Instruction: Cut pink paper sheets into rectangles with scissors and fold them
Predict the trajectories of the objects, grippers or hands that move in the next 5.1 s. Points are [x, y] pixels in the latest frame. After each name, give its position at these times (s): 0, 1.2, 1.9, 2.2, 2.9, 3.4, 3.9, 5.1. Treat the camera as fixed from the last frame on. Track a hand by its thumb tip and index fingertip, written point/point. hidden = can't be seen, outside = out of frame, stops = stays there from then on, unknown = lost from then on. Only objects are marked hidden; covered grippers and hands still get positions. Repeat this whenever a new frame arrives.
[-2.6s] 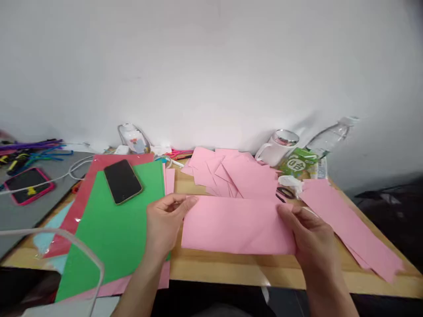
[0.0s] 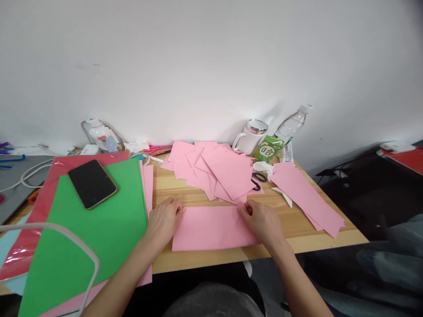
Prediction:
creased pink paper sheet: [214, 228] [220, 219] [219, 228] [220, 229] [220, 228] [241, 225] [226, 231] [175, 166]
left hand: [183, 208]/[181, 215] [204, 246]/[201, 212] [211, 261]/[200, 211] [213, 261]/[201, 212] [217, 250]/[201, 211] [199, 255]/[198, 216] [236, 315]/[226, 240] [181, 186]/[176, 177]
right hand: [242, 207]/[247, 216] [204, 233]/[203, 226] [241, 247]/[243, 256] [253, 246]/[256, 255] [226, 266]/[214, 253] [262, 264]/[253, 247] [254, 270]/[240, 259] [257, 175]/[254, 173]

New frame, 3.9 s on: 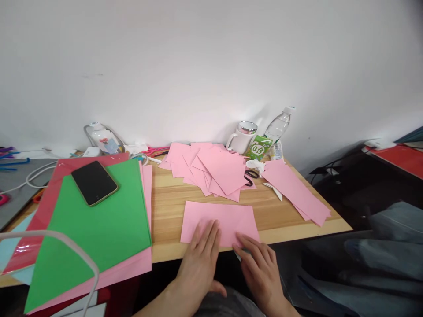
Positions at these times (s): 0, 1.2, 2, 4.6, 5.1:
creased pink paper sheet: [220, 223] [171, 162] [176, 165] [201, 160] [195, 154]
black-handled scissors: [249, 177] [247, 177] [261, 180] hidden [233, 167]
left hand: [230, 298]/[220, 232] [177, 179]/[173, 173] [164, 172]/[153, 170] [187, 170]/[187, 175] [175, 169]/[190, 165]
right hand: [246, 256]/[233, 247] [247, 170]/[245, 169] [268, 178]/[262, 178] unknown

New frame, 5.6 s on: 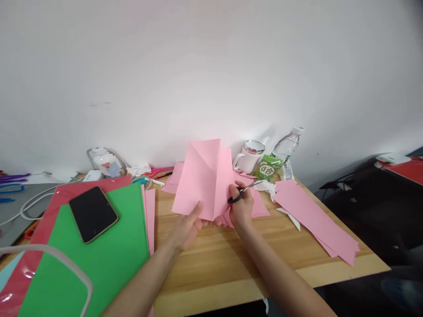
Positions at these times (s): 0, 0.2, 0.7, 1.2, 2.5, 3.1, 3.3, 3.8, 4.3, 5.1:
creased pink paper sheet: [204, 180] [195, 168] [184, 169] [183, 165] [178, 171] [176, 170] [176, 169] [175, 173] stops
black-handled scissors: [241, 193] [240, 190] [225, 190] [229, 193] [203, 213] stops
left hand: [203, 202]/[211, 195] [194, 189]/[195, 179] [185, 185]/[184, 176] [180, 185]/[179, 185] [187, 187]/[186, 178] [186, 188]/[187, 180] [187, 187]/[188, 181] [190, 186]/[190, 181] stops
right hand: [232, 184]/[236, 183] [229, 184]/[235, 179] [217, 184]/[219, 185] [215, 191]/[222, 182] [196, 221]/[196, 213] stops

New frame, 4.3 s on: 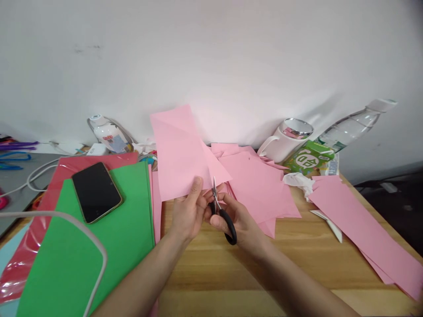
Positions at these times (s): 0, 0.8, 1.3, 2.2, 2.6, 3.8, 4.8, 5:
creased pink paper sheet: [186, 155] [185, 155] [185, 155] [187, 156] [190, 162] [190, 167] [183, 163] [183, 163]
left hand: [207, 176]/[207, 169] [206, 176]/[206, 171] [205, 176]/[205, 170] [202, 176]/[205, 176] [203, 177]/[206, 179] [200, 182]/[200, 180] [202, 185]/[204, 181] [202, 186]/[204, 179]

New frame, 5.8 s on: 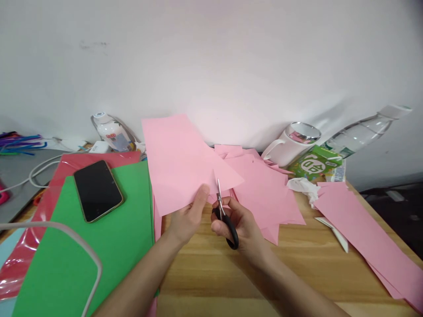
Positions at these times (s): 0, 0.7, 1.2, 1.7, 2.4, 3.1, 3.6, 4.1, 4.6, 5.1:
creased pink paper sheet: [187, 164] [188, 165] [189, 165] [191, 167] [191, 166] [192, 166] [193, 164] [193, 163] [194, 165] [195, 168]
left hand: [206, 188]/[208, 182] [209, 191]/[207, 181] [208, 190]/[209, 186] [214, 194]/[220, 191] [214, 196]/[219, 190] [215, 195]/[225, 191] unknown
right hand: [210, 228]/[218, 212] [210, 228]/[220, 211] [212, 227]/[218, 211] [212, 230]/[221, 206] [213, 229]/[222, 207] [212, 225]/[224, 210] [212, 223]/[223, 209] [217, 226]/[218, 202] [217, 219]/[219, 204] [217, 219]/[220, 205]

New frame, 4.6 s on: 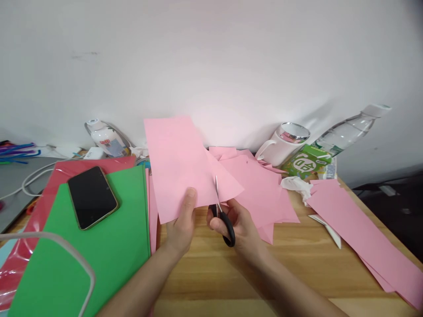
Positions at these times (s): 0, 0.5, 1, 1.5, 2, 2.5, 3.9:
creased pink paper sheet: [187, 169] [188, 172] [189, 172] [193, 172] [193, 172] [192, 172] [202, 174]
left hand: [191, 191]/[181, 176] [190, 191]/[184, 176] [190, 191]/[184, 176] [194, 194]/[187, 178] [194, 193]/[188, 178] [194, 191]/[186, 175] [201, 194]/[193, 177]
right hand: [209, 221]/[212, 206] [208, 221]/[213, 208] [207, 223]/[218, 211] [206, 222]/[216, 213] stops

